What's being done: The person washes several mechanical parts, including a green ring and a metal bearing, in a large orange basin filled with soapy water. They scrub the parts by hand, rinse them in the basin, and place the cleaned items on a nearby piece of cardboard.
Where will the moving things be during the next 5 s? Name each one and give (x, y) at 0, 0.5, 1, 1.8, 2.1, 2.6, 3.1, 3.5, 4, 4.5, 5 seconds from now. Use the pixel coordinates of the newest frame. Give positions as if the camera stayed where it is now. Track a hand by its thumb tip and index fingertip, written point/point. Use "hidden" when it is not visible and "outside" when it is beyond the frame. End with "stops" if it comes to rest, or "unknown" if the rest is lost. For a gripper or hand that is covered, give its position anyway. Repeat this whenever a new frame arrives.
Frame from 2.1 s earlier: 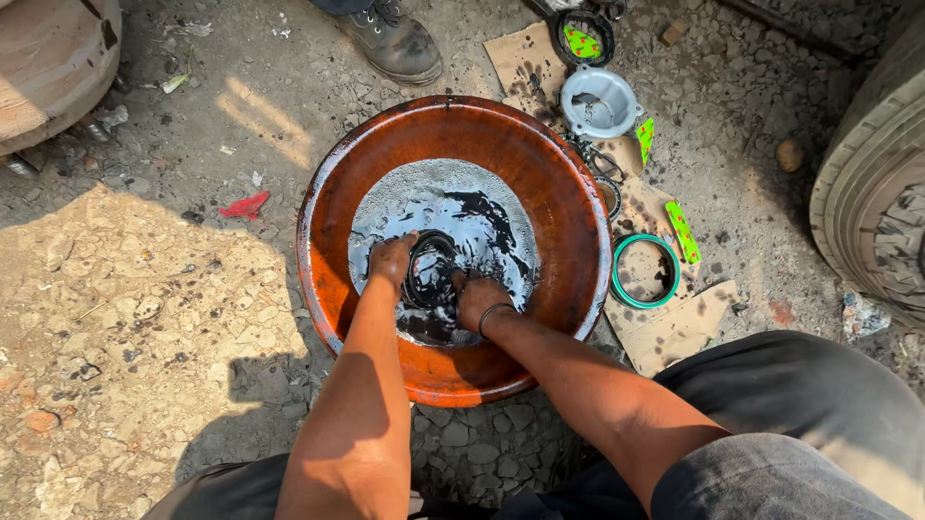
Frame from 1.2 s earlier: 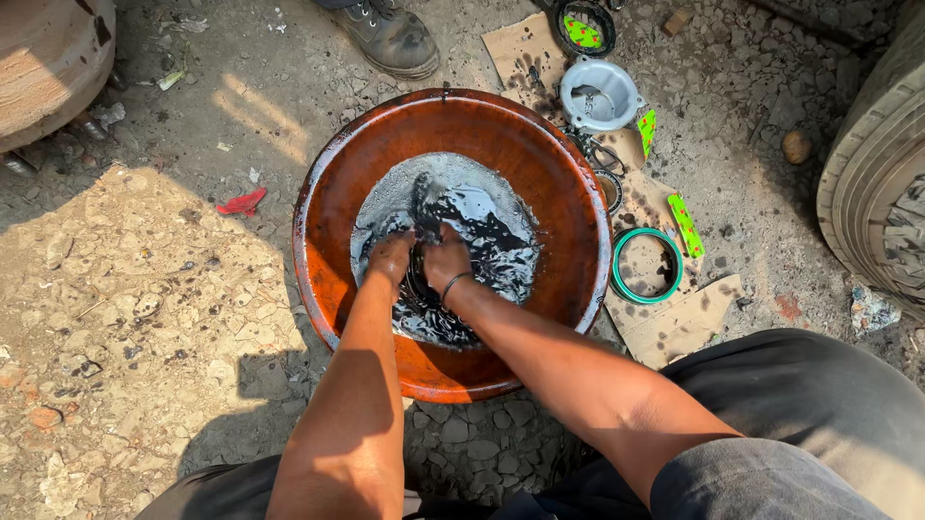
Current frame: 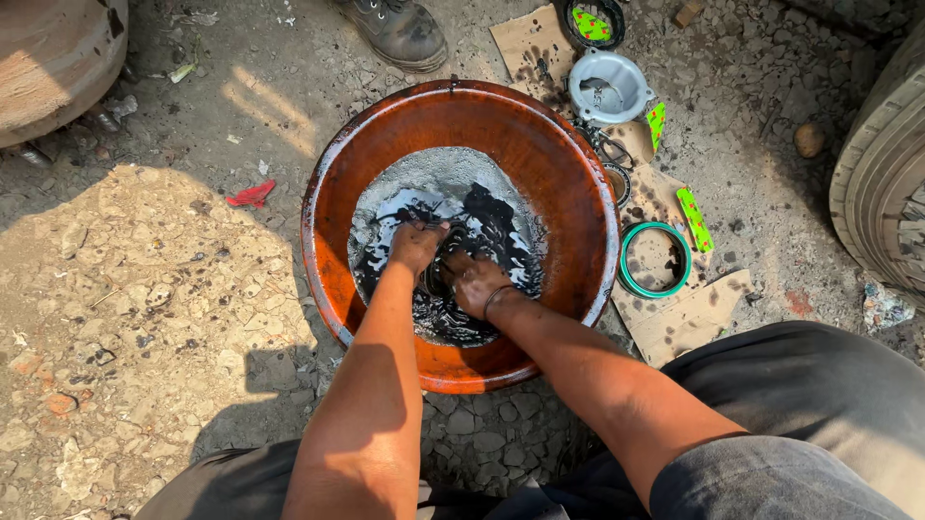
metal roller bearing: (438, 269) (446, 250) (478, 263) (422, 258) (420, 268) (450, 259) (446, 250) (418, 252) (416, 282) (425, 255) (430, 257)
left hand: (445, 225)/(430, 237) (440, 213)/(440, 236) (450, 261)/(455, 237) (409, 222)/(404, 244) (425, 237)/(421, 248) (455, 278)/(438, 258) (455, 267)/(434, 243) (433, 257)/(425, 244) (440, 267)/(430, 258) (427, 263)/(405, 229) (436, 266)/(421, 242)
right hand: (466, 292)/(447, 270) (428, 270)/(425, 261) (464, 249)/(470, 247) (485, 264)/(481, 240) (465, 262)/(466, 246) (460, 228)/(459, 219) (458, 223)/(455, 224) (421, 239)/(416, 226) (457, 292)/(460, 268) (460, 282)/(458, 268) (445, 235)/(442, 221)

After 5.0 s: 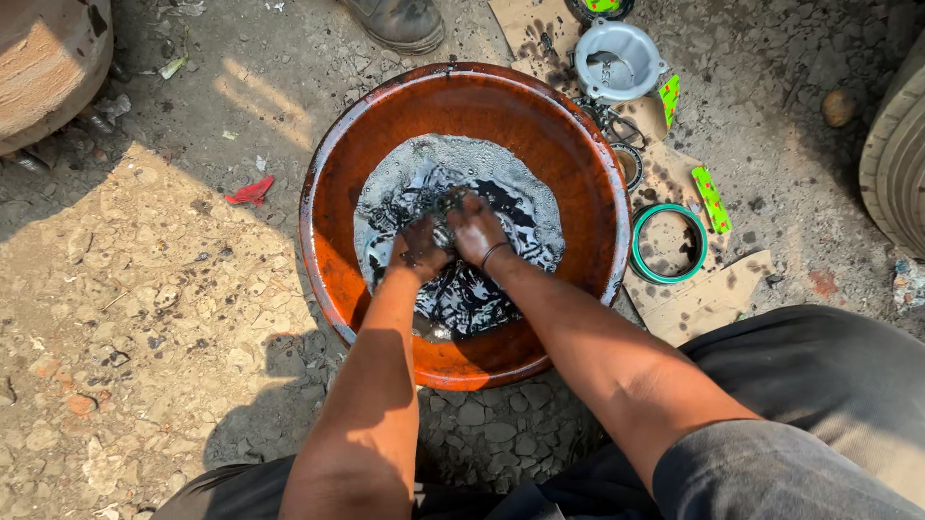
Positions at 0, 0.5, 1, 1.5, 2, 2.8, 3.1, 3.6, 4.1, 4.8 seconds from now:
metal roller bearing: (441, 237) (451, 237) (447, 235) (436, 255) (431, 232) (410, 233) (434, 239) (439, 239) (436, 237) (415, 233)
left hand: (448, 247)/(433, 222) (452, 247)/(440, 226) (456, 248)/(442, 218) (461, 255)/(453, 247) (430, 238)/(401, 202) (420, 235)/(413, 218) (444, 258)/(424, 235) (441, 256)/(418, 218) (435, 248)/(411, 217) (444, 239)/(428, 214)
right hand: (455, 215)/(451, 200) (462, 206)/(461, 198) (456, 211)/(457, 198) (489, 263)/(489, 255) (468, 260)/(470, 248) (426, 229)/(421, 213) (466, 210)/(476, 197) (486, 233)/(482, 219) (470, 218)/(472, 207) (433, 228)/(424, 215)

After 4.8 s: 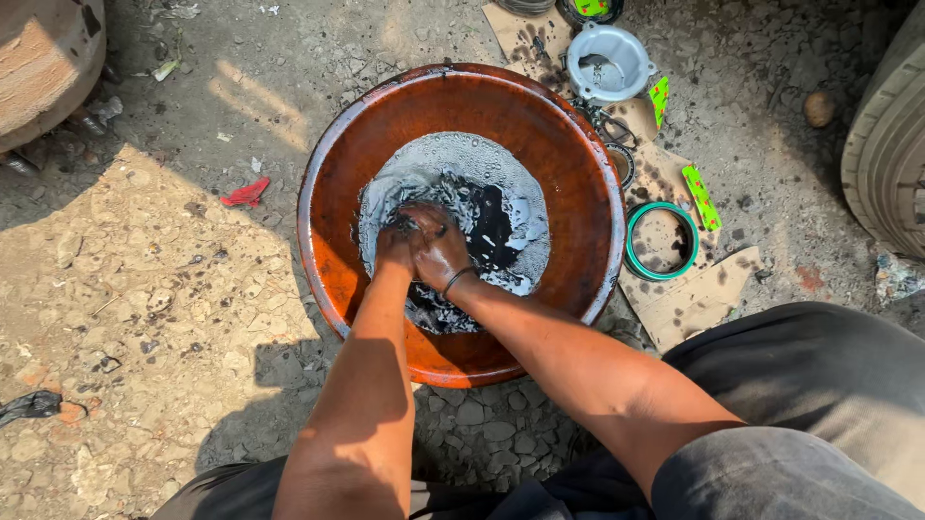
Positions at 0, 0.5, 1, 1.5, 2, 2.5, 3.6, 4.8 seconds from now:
metal roller bearing: (405, 235) (408, 229) (440, 229) (425, 250) (416, 247) (411, 246) (416, 256) (423, 244)
dark wet rag: hidden hidden hidden hidden hidden hidden (467, 252) (457, 204)
left hand: (434, 242)/(417, 217) (447, 238)/(431, 223) (457, 231)/(425, 205) (437, 247)/(396, 236) (434, 239)/(423, 234) (439, 234)/(437, 227) (418, 243)/(413, 242) (448, 235)/(435, 209)
right hand: (423, 231)/(414, 218) (422, 228)/(410, 214) (470, 248)/(472, 229) (471, 260)/(471, 252) (427, 239)/(413, 221) (424, 235)/(411, 225) (469, 251)/(467, 245) (461, 169)/(448, 168)

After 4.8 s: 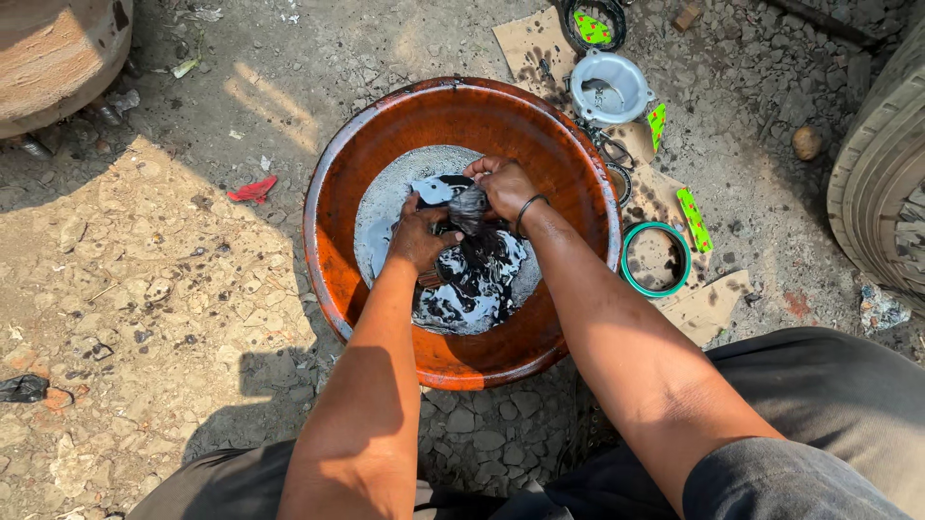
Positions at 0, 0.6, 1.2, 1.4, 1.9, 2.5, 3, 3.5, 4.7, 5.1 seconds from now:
metal roller bearing: (434, 248) (434, 249) (440, 251) (442, 249) (447, 247) (452, 258) (434, 271) (437, 265) (446, 259) (447, 259)
dark wet rag: (468, 211) (461, 213) (469, 241) (462, 233) (467, 239) (468, 246) hidden hidden (457, 259) (457, 260)
left hand: (459, 240)/(447, 215) (448, 227)/(450, 221) (440, 238)/(442, 203) (443, 243)/(428, 198) (449, 244)/(432, 205) (457, 258)/(430, 219) (431, 270)/(410, 239) (437, 261)/(423, 230) (447, 256)/(428, 221) (449, 256)/(431, 221)
right hand: (474, 177)/(462, 176) (466, 213)/(463, 199) (468, 220)/(477, 223) (465, 241)/(473, 226) (469, 231)/(473, 226) (470, 233)/(475, 227) (455, 243)/(454, 239) (449, 240)/(451, 242) (457, 235)/(464, 234) (460, 235)/(463, 237)

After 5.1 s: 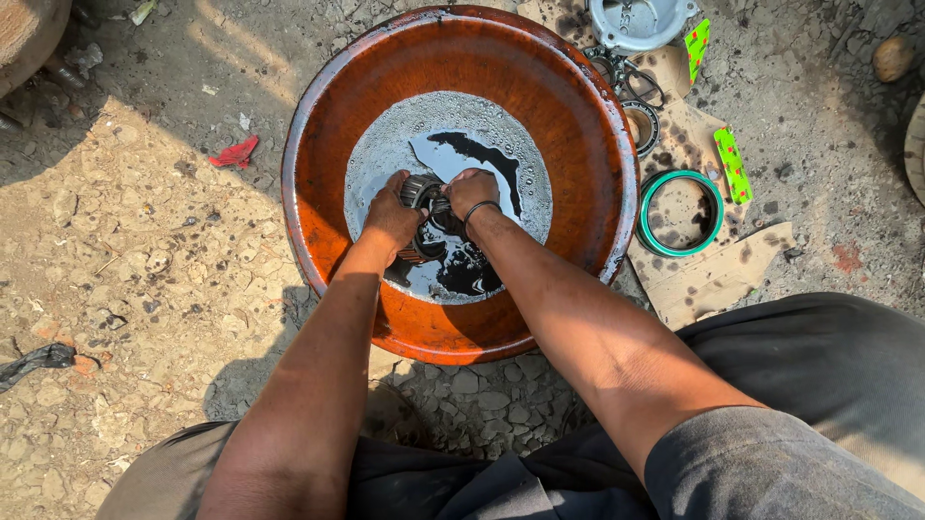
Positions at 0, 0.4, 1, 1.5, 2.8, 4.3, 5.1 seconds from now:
dark wet rag: (444, 212) (433, 204) (419, 215) (454, 214) (463, 212) (461, 203) (450, 188)
left hand: (426, 214)/(406, 174) (424, 213)/(406, 172) (403, 189)/(400, 176) (401, 187)/(401, 177) (409, 185)/(404, 174) (419, 189)/(409, 176) (425, 186)/(411, 174)
right hand: (446, 184)/(449, 187) (432, 188)/(434, 190) (413, 212)/(412, 209) (420, 251)/(415, 253) (438, 253)/(453, 243) (461, 203)/(464, 206) (449, 183)/(453, 184)

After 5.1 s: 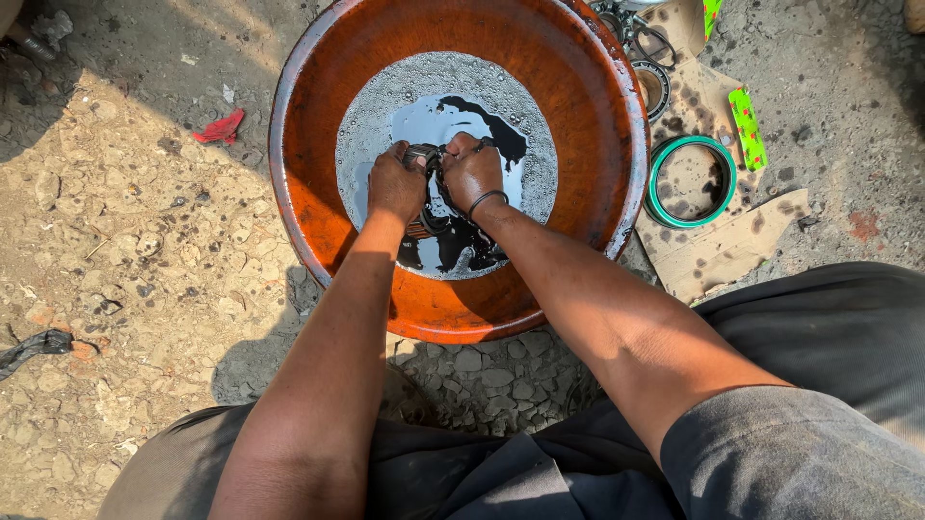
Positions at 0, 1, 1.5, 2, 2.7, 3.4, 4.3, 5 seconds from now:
dark wet rag: (445, 162) (471, 138) (428, 137) (373, 135) (398, 98) hidden hidden hidden
left hand: (419, 160)/(404, 148) (418, 155)/(407, 156) (424, 147)/(421, 172) (388, 149)/(407, 151) (381, 109)/(406, 135) (395, 100)/(415, 132) (427, 171)/(406, 170) (410, 191)/(402, 188)
right hand: (444, 157)/(448, 158) (481, 170)/(470, 143) (481, 198)/(479, 178) (377, 141)/(372, 138) (409, 117)/(404, 119) (411, 131)/(399, 119) (460, 151)/(458, 179) (488, 168)/(493, 164)

